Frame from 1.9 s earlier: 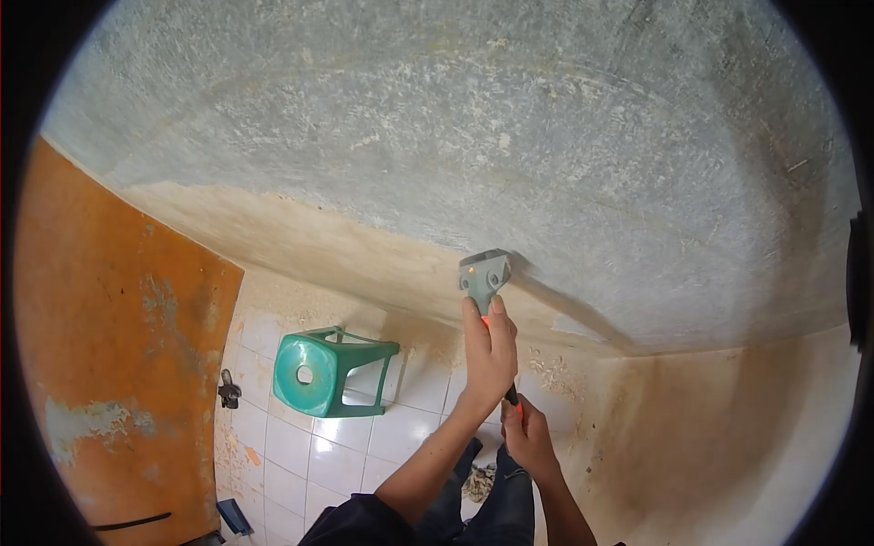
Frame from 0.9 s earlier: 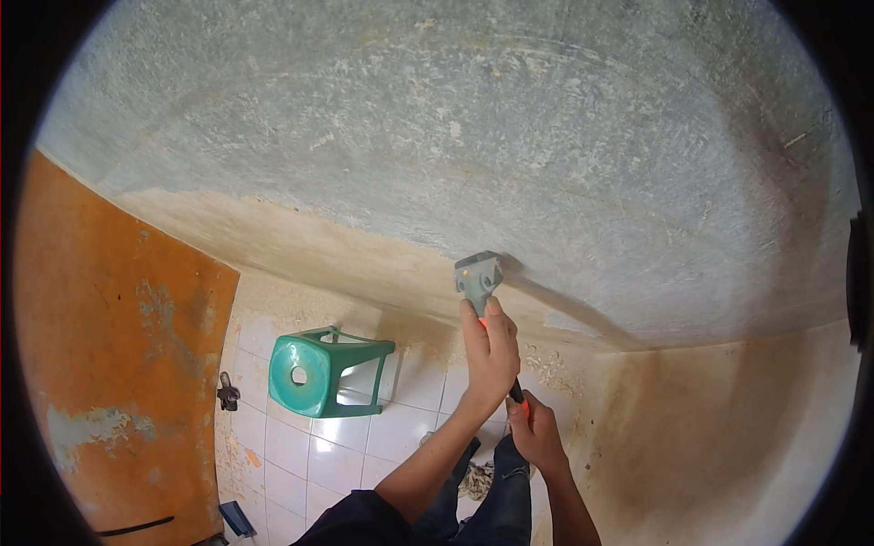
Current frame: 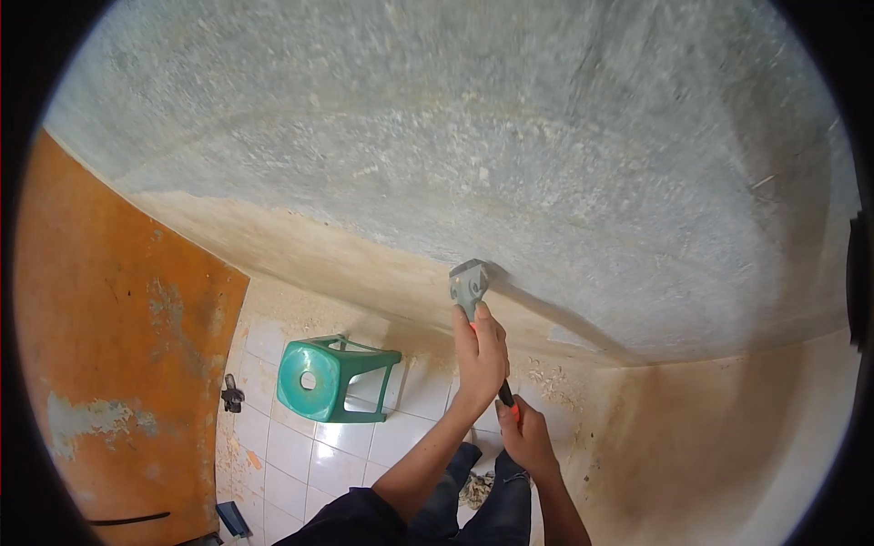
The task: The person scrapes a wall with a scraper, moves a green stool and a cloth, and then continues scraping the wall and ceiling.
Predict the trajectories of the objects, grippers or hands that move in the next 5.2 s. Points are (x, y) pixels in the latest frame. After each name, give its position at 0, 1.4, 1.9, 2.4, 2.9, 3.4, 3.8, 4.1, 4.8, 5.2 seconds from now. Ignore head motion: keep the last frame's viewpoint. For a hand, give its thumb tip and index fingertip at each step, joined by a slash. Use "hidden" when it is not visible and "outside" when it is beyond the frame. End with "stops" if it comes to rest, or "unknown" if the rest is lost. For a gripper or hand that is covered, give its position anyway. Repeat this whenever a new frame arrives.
long-handled scraper: (477, 328) (492, 326) (491, 320) (493, 326) (488, 321) (479, 320) (471, 319) (430, 293) (472, 315) (450, 301)
left hand: (483, 307)/(488, 314) (484, 308)/(494, 317) (486, 307)/(496, 312) (484, 311)/(490, 307) (485, 309)/(492, 316) (474, 303)/(484, 303) (460, 299)/(472, 300) (414, 276)/(435, 283) (454, 297)/(469, 301) (443, 287)/(459, 293)
right hand: (504, 407)/(506, 420) (522, 405)/(524, 424) (524, 397)/(527, 412) (518, 403)/(520, 421) (515, 404)/(518, 424) (509, 404)/(512, 423) (504, 405)/(509, 424) (491, 395)/(500, 413) (513, 403)/(515, 419) (504, 395)/(506, 401)

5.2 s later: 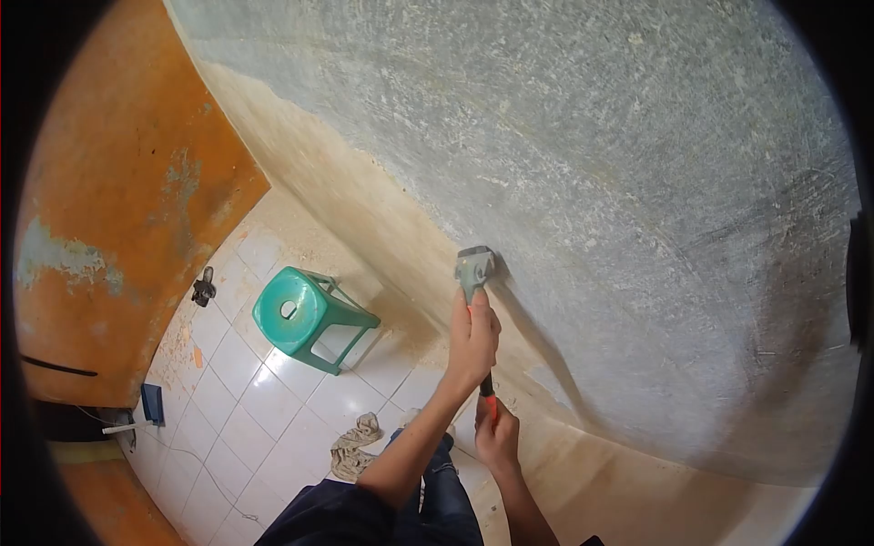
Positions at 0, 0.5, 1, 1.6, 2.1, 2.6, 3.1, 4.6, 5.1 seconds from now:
long-handled scraper: (477, 308) (471, 300) (439, 276) (396, 227) (416, 256) (418, 257) (416, 251) (296, 170) (241, 149)
left hand: (483, 297)/(492, 307) (472, 280)/(484, 296) (434, 252)/(449, 259) (390, 209)/(411, 218) (406, 219)/(422, 236) (408, 217)/(420, 243) (406, 216)/(423, 238) (287, 134)/(299, 157) (219, 123)/(257, 116)
right hand: (481, 407)/(479, 413) (479, 407)/(478, 414) (439, 383)/(438, 404) (407, 348)/(412, 364) (414, 366)/(419, 383) (421, 366)/(422, 391) (418, 368)/(423, 385) (270, 263)/(273, 278) (220, 232)/(238, 225)

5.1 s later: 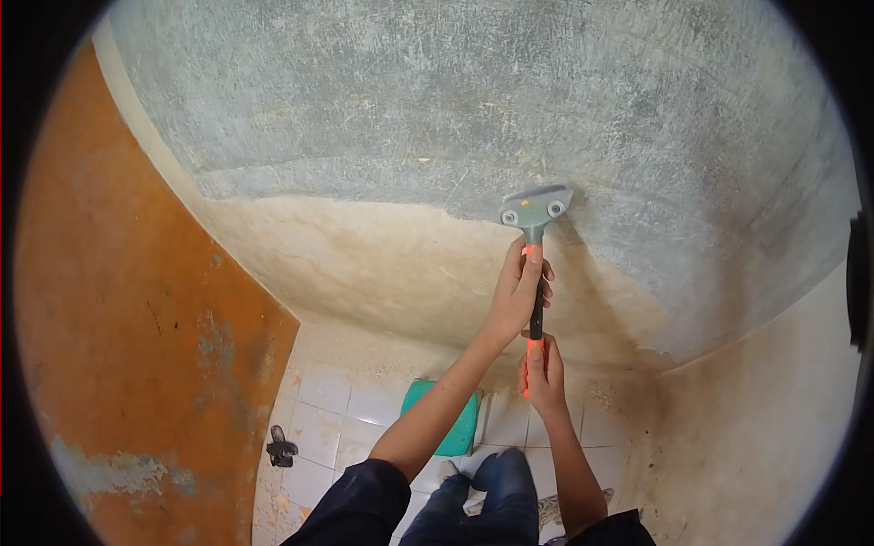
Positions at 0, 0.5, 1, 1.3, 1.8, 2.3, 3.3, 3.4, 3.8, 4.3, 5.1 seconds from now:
long-handled scraper: (535, 270) (539, 132) outside hidden hidden hidden hidden hidden hidden hidden hidden
left hand: (536, 250)/(540, 239) (541, 144)/(533, 112) (504, 33)/(518, 28) unknown
right hand: (537, 345)/(524, 337) (538, 261)/(515, 260) (569, 99)/(536, 99) unknown

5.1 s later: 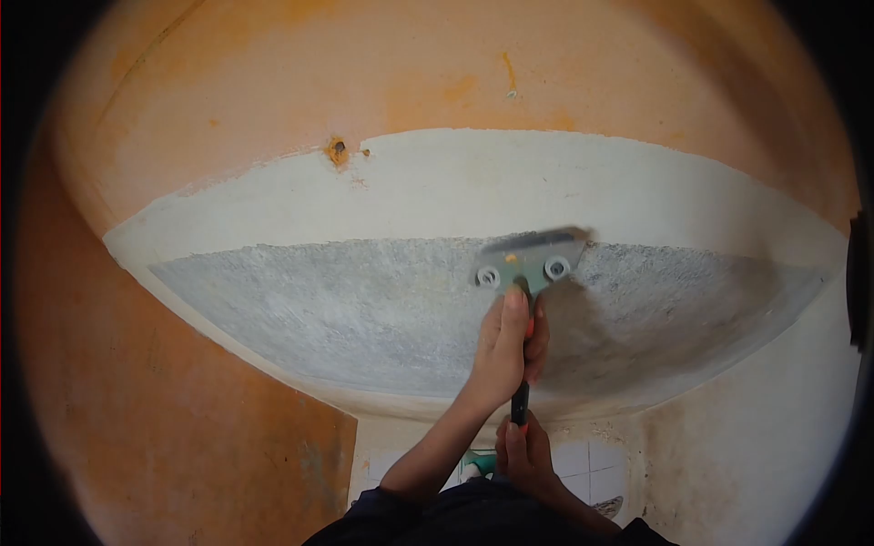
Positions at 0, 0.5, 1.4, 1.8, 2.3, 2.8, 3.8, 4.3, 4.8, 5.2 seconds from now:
long-handled scraper: (524, 322) (523, 324) (497, 323) (490, 320) (489, 312) (494, 326) (501, 313) (510, 315) (514, 323) (519, 319)
left hand: (511, 289)/(543, 317) (510, 287)/(536, 318) (479, 282)/(512, 312) (473, 286)/(507, 315) (467, 277)/(505, 308) (483, 290)/(512, 321) (482, 277)/(518, 306) (494, 276)/(526, 309) (507, 287)/(534, 319) (507, 278)/(538, 311)
right hand: (511, 421)/(502, 433) (504, 423)/(494, 433) (487, 419)/(476, 425) (476, 416)/(467, 421) (480, 414)/(467, 419) (483, 420)/(467, 424) (488, 415)/(472, 420) (491, 416)/(477, 423) stops

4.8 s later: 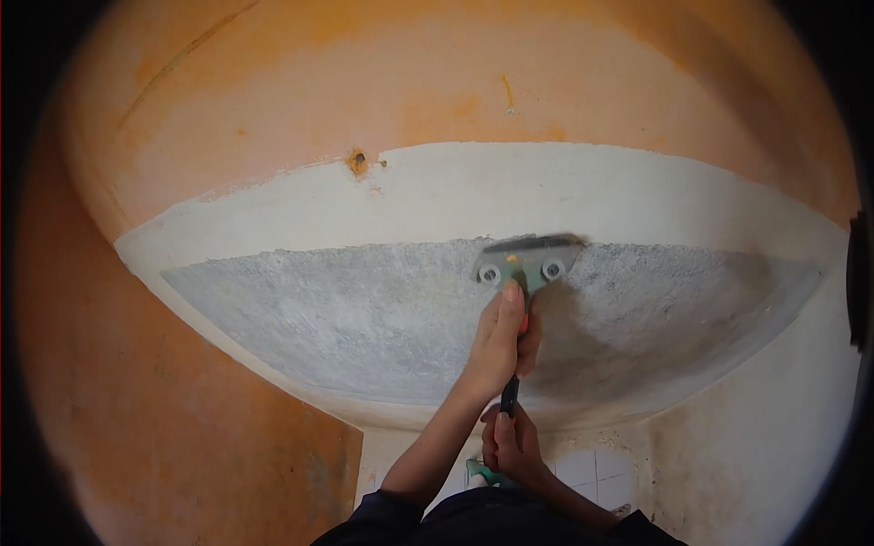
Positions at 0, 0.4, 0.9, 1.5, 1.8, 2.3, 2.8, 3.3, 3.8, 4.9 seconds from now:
long-handled scraper: (518, 321) (522, 317) (521, 313) (526, 318) (525, 326) (527, 319) (530, 317) (520, 338) (505, 403) (475, 488)
left hand: (510, 284)/(536, 316) (510, 275)/(539, 307) (508, 275)/(536, 308) (518, 281)/(545, 315) (516, 285)/(542, 317) (521, 279)/(545, 311) (524, 274)/(549, 306) (511, 314)/(533, 333) (517, 406)/(507, 416) (475, 492)/(477, 482)
right hand: (498, 411)/(485, 419) (501, 411)/(488, 417) (501, 409)/(486, 416) (506, 413)/(490, 421) (508, 417)/(491, 424) (506, 412)/(493, 417) (513, 402)/(494, 412) (509, 401)/(496, 404) (497, 432)/(491, 427) (511, 484)/(523, 480)

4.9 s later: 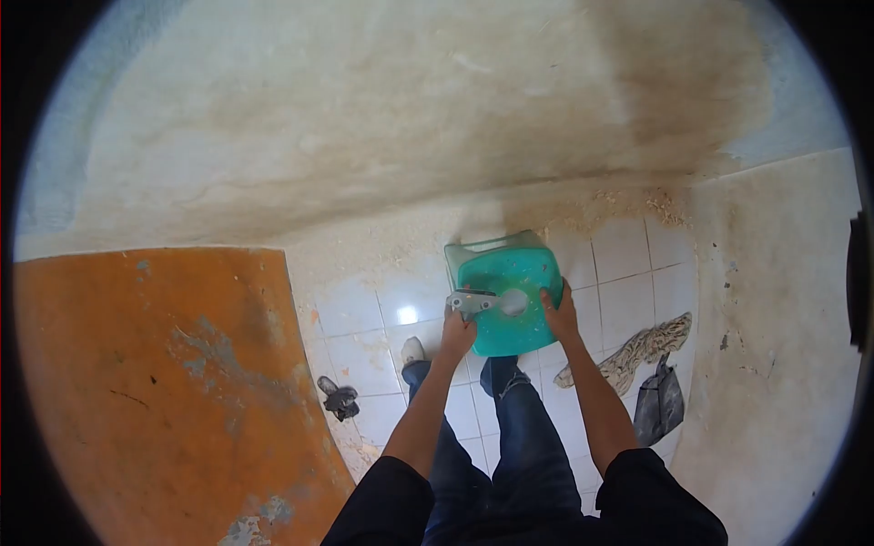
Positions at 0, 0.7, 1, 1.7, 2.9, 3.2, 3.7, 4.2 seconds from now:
long-handled scraper: (467, 311) (380, 336) (308, 343) (258, 357) (156, 347) hidden hidden hidden
green plastic stool: (509, 298) (387, 315) (302, 324) (256, 340) (145, 376) stops
left hand: (469, 321)/(468, 296) (386, 328)/(383, 311) (311, 334)/(310, 317) (259, 351)/(258, 334) (155, 339)/(157, 326) unknown
right hand: (545, 292)/(565, 279) (461, 307)/(479, 288) (371, 319)/(393, 299) (302, 340)/(322, 321) (193, 331)/(195, 303) (73, 382)/(63, 350) unknown

